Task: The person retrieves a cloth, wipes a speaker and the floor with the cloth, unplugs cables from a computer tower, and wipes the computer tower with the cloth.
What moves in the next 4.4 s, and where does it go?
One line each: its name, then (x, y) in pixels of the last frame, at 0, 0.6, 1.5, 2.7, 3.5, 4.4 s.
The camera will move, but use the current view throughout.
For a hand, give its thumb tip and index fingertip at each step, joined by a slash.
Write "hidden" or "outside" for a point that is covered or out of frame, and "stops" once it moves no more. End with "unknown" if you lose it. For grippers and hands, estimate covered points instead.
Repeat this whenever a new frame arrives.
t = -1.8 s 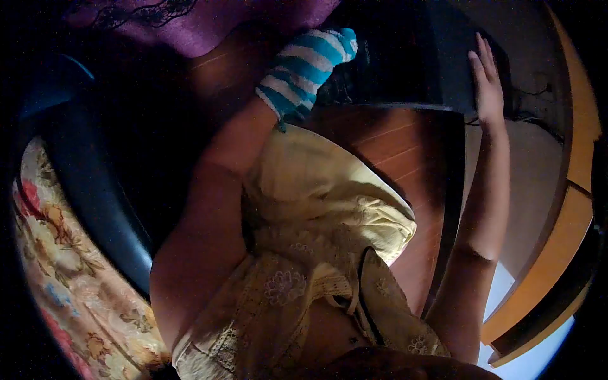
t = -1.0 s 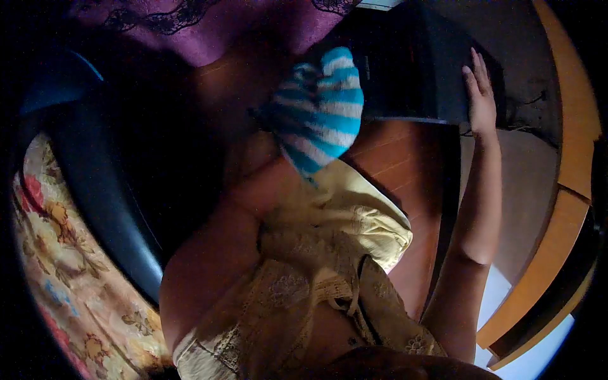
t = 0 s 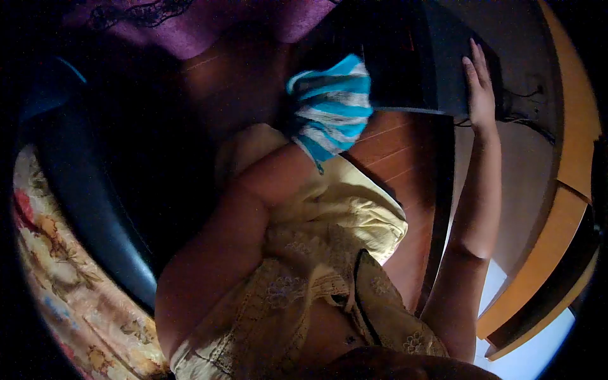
blue and white striped cloth: (330, 109) (308, 99) (318, 101) (317, 56) (310, 100) (314, 106)
left hand: (340, 73)/(333, 76) (310, 57)/(305, 68) (323, 54)/(320, 50) (341, 27)/(339, 31) (341, 65)/(318, 68) (329, 69)/(320, 80)

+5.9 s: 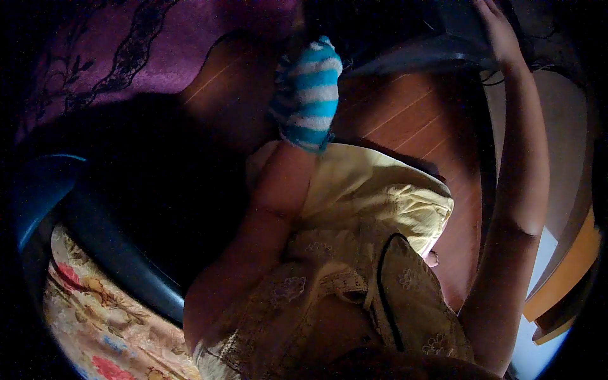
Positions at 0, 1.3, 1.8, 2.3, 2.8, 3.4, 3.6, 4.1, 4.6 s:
blue and white striped cloth: (308, 95) (300, 89) (288, 79) (303, 31) (313, 42) (301, 56) (298, 60) (306, 35) (316, 90)
left hand: (328, 58)/(323, 66) (328, 57)/(310, 53) (305, 50)/(295, 50) outside (304, 3)/outside (290, 28)/(302, 8) (279, 38)/(291, 20) outside (309, 61)/(317, 49)

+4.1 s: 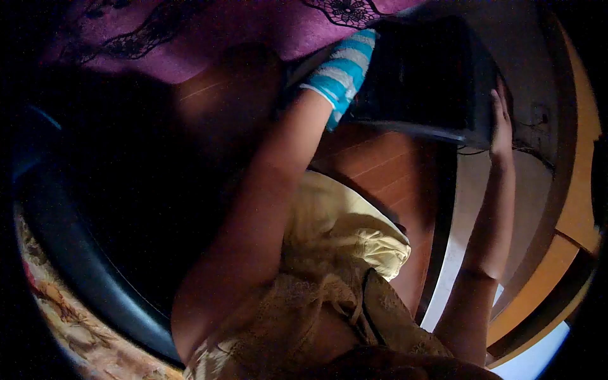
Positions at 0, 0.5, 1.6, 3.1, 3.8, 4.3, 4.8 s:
blue and white striped cloth: (340, 74) (325, 128) (317, 120) (328, 116) (330, 125) (330, 129) (325, 108)
left hand: (335, 17)/(354, 6) (327, 98)/(339, 88) (337, 91)/(334, 87) (356, 86)/(345, 90) (346, 104)/(346, 115) (344, 105)/(346, 113) (342, 78)/(346, 86)

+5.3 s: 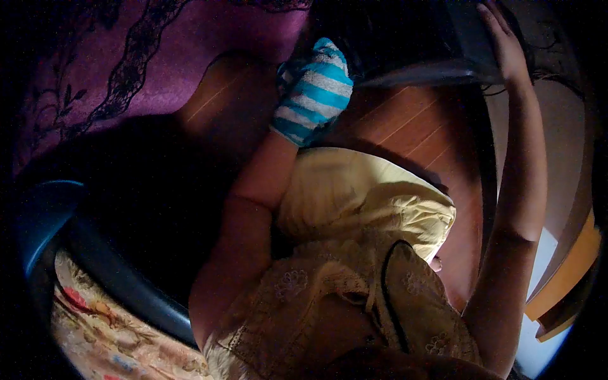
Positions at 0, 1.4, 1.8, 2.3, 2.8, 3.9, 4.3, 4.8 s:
blue and white striped cloth: (313, 92) (312, 100) (315, 96) (309, 95) (310, 82) (309, 74) (299, 96) (304, 83)
left hand: (312, 60)/(315, 63) (317, 73)/(317, 76) (322, 77)/(321, 80) (325, 66)/(323, 73) (302, 47)/(296, 41) (317, 33)/(315, 21) (320, 61)/(320, 49) (313, 44)/(322, 41)
right hand: (481, 5)/(489, 5) (481, 5)/outside (484, 3)/(481, 3) (487, 13)/(482, 0) (500, 33)/(495, 18) (494, 21)/(493, 16) stops

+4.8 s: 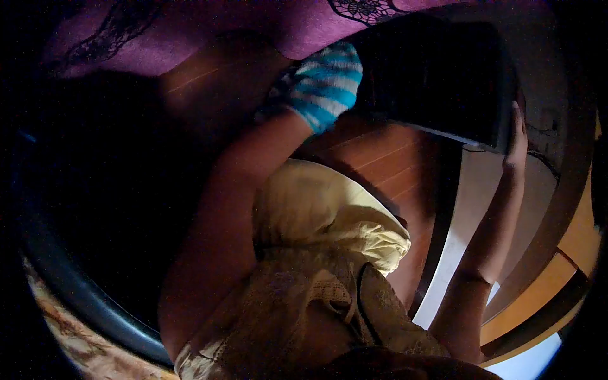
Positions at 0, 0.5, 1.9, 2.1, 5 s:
blue and white striped cloth: (318, 88) (310, 122) (331, 122) (310, 114) (373, 183)
left hand: (346, 55)/(353, 55) (353, 96)/(353, 85) (357, 99)/(368, 115) (331, 90)/(340, 98) (413, 194)/(403, 203)
right hand: (516, 104)/(512, 95) (515, 103)/(511, 92) (517, 107)/(515, 102) (514, 101)/(514, 95) (531, 184)/(538, 165)

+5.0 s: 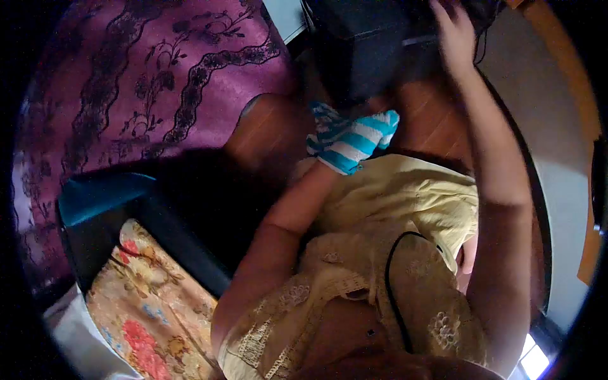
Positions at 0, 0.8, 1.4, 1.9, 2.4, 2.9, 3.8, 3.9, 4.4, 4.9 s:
blue and white striped cloth: (350, 138) (432, 194) (441, 173) (467, 136) (373, 18) (377, 15) (398, 96) (411, 86) (439, 77) (437, 69)
left hand: (393, 127)/(393, 140) (462, 225)/(476, 209) (399, 161)/(389, 136) (390, 57)/(396, 42) (331, 7)/outside outside (315, 32)/(307, 26) (335, 19)/(322, 8) (402, 18)/outside (399, 19)/outside
right hand: (445, 21)/(448, 2) (485, 178)/(482, 169) (494, 168)/(498, 161) (491, 96)/(486, 80) (340, 8)/outside (321, 3)/outside (383, 106)/(410, 80) (397, 93)/(425, 64) (440, 39)/(446, 34) (442, 40)/(435, 36)

